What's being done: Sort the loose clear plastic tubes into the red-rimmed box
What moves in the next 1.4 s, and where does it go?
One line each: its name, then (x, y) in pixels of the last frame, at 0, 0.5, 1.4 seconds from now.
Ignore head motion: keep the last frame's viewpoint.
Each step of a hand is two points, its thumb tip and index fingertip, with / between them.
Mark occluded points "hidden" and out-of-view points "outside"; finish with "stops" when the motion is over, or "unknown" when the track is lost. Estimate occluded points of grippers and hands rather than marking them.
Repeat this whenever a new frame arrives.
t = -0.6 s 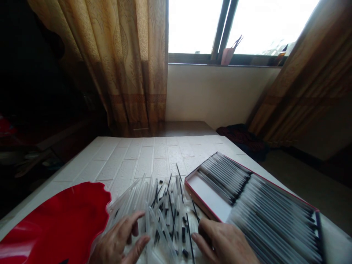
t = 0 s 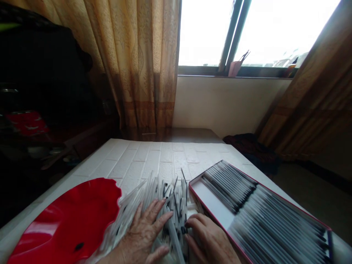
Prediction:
left hand: (159, 244)/(172, 213) outside/(174, 225) (175, 241)/(174, 217)
right hand: (192, 235)/(185, 231) (199, 223)/(193, 224) (195, 230)/(186, 227)

